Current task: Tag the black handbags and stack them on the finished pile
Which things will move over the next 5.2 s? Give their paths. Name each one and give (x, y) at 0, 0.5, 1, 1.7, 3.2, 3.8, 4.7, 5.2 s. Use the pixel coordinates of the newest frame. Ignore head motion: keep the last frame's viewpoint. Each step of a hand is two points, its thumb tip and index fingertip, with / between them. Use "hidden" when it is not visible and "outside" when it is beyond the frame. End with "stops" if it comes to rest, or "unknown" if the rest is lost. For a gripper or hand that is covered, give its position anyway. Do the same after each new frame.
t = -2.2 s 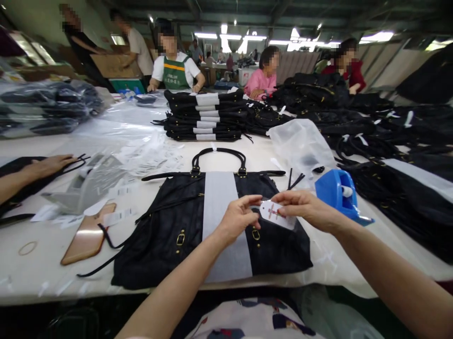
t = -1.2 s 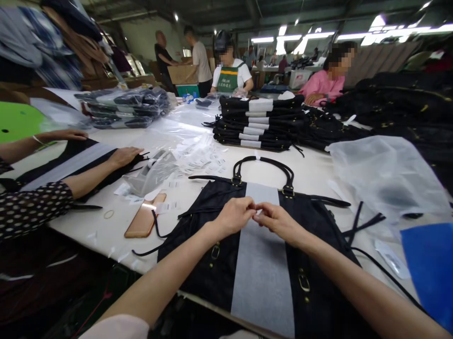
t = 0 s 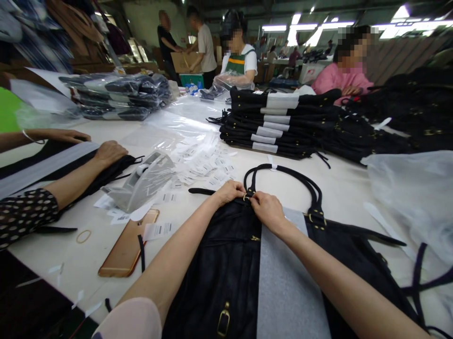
white hang tag with red logo: (292, 219) (258, 220) (254, 216) (257, 217) (245, 219) (238, 215) (251, 203) (257, 198)
left hand: (245, 196)/(245, 195) (237, 182)/(235, 181) (231, 181)/(231, 179) (242, 193)/(241, 194) (240, 232)/(241, 222) (236, 224)/(242, 215) (224, 191)/(224, 186) (266, 170)/(263, 166)
right hand: (252, 197)/(252, 201) (250, 194)/(247, 190) (242, 190)/(240, 192) (245, 190)/(243, 193) (244, 220)/(246, 218) (240, 207)/(238, 210) (255, 215)/(255, 208) (254, 218)/(252, 212)

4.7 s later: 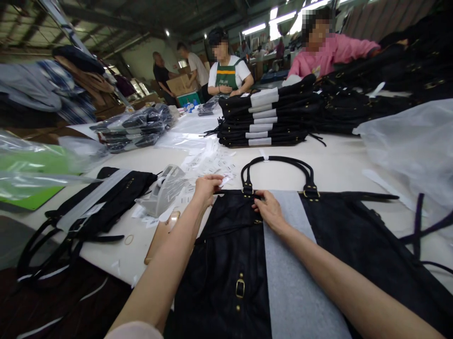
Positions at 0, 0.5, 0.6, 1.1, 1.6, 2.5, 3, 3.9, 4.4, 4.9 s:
pale gray barcode tag: hidden hidden hidden hidden hidden hidden hidden (163, 166) (223, 199) (297, 238)
left hand: (224, 183)/(223, 179) (258, 160)/(256, 157) (249, 161)/(245, 157) (182, 235)/(182, 225) (188, 222)/(188, 221) unknown
right hand: (255, 199)/(255, 194) (255, 201)/(253, 197) (255, 201)/(254, 196) (238, 249)/(230, 233) (244, 250)/(234, 233) (242, 247)/(232, 231) (243, 247)/(234, 232) (243, 247)/(234, 233) (252, 224)/(243, 197) (275, 199)/(274, 203)

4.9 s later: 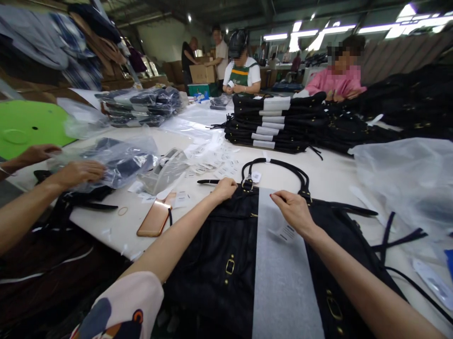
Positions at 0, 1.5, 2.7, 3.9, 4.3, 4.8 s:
pale gray barcode tag: (285, 232) (251, 205) (254, 204) (249, 201) stops
left hand: (236, 188)/(239, 189) (235, 186)/(236, 188) (247, 199)/(250, 190) (248, 190)/(249, 189) (245, 187)/(245, 188) (246, 188)/(246, 189)
right hand: (272, 194)/(271, 198) (258, 189)/(256, 194) (256, 188)/(253, 188) (250, 186)/(250, 189) (253, 190)/(254, 184) (255, 187)/(256, 187)

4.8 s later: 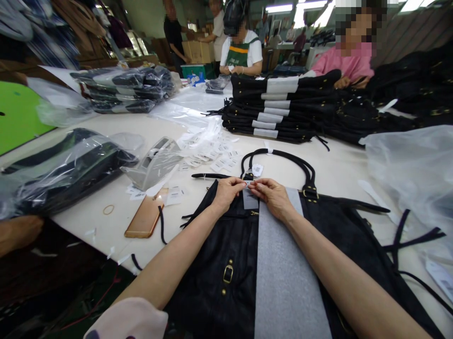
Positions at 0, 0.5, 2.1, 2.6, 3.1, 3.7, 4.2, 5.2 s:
white hang tag with red logo: (257, 170) (257, 170) hidden hidden hidden hidden (258, 170) (250, 192)
pale gray barcode tag: (250, 199) (250, 200) hidden hidden (245, 196) (251, 192) (247, 202) (239, 190)

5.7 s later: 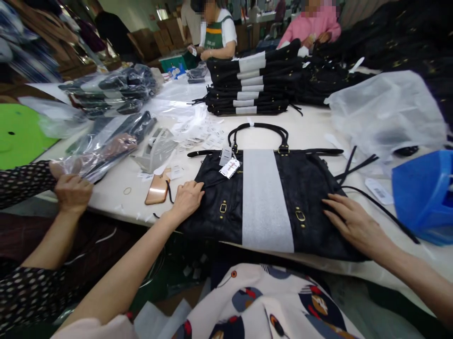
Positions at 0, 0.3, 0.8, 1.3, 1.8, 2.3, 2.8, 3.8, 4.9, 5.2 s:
black handbag with white paper band: (263, 198) (264, 196) (266, 199) (271, 200) (281, 201) (269, 202) (274, 207) (258, 200) (258, 195) (258, 191)
left hand: (201, 192)/(203, 185) (216, 222)/(219, 211) (199, 233)/(213, 214) (340, 214)/(350, 218) (354, 193)/(342, 200) (351, 188)/(341, 200) (337, 205)/(354, 222) (330, 216)/(328, 228) (319, 260)/(331, 237) (321, 260)/(323, 240)
right hand: (330, 211)/(323, 201) (331, 227)/(322, 212) (361, 252)/(351, 224) (378, 239)/(369, 236) (369, 221)/(345, 212) (332, 196)/(321, 191) (356, 244)/(363, 236) (338, 274)/(317, 230) (365, 248)/(341, 239) (327, 232)/(316, 211)

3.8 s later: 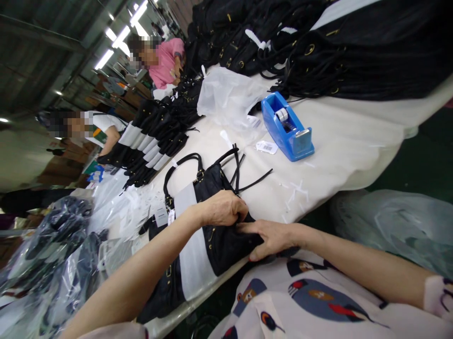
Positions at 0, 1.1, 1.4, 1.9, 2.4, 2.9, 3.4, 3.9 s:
black handbag with white paper band: (194, 245) (201, 232) (200, 229) (200, 229) (187, 251) (191, 243) (178, 256) (186, 251)
left hand: (233, 215)/(239, 223) (259, 248)/(253, 222) (258, 248)/(254, 228) (193, 280)/(179, 266) outside/(149, 328) (169, 322)/(151, 317) outside/(146, 312) (158, 310)/(153, 277)
right hand: (256, 262)/(232, 235) (266, 216)/(255, 221) (240, 229)/(218, 224) unknown

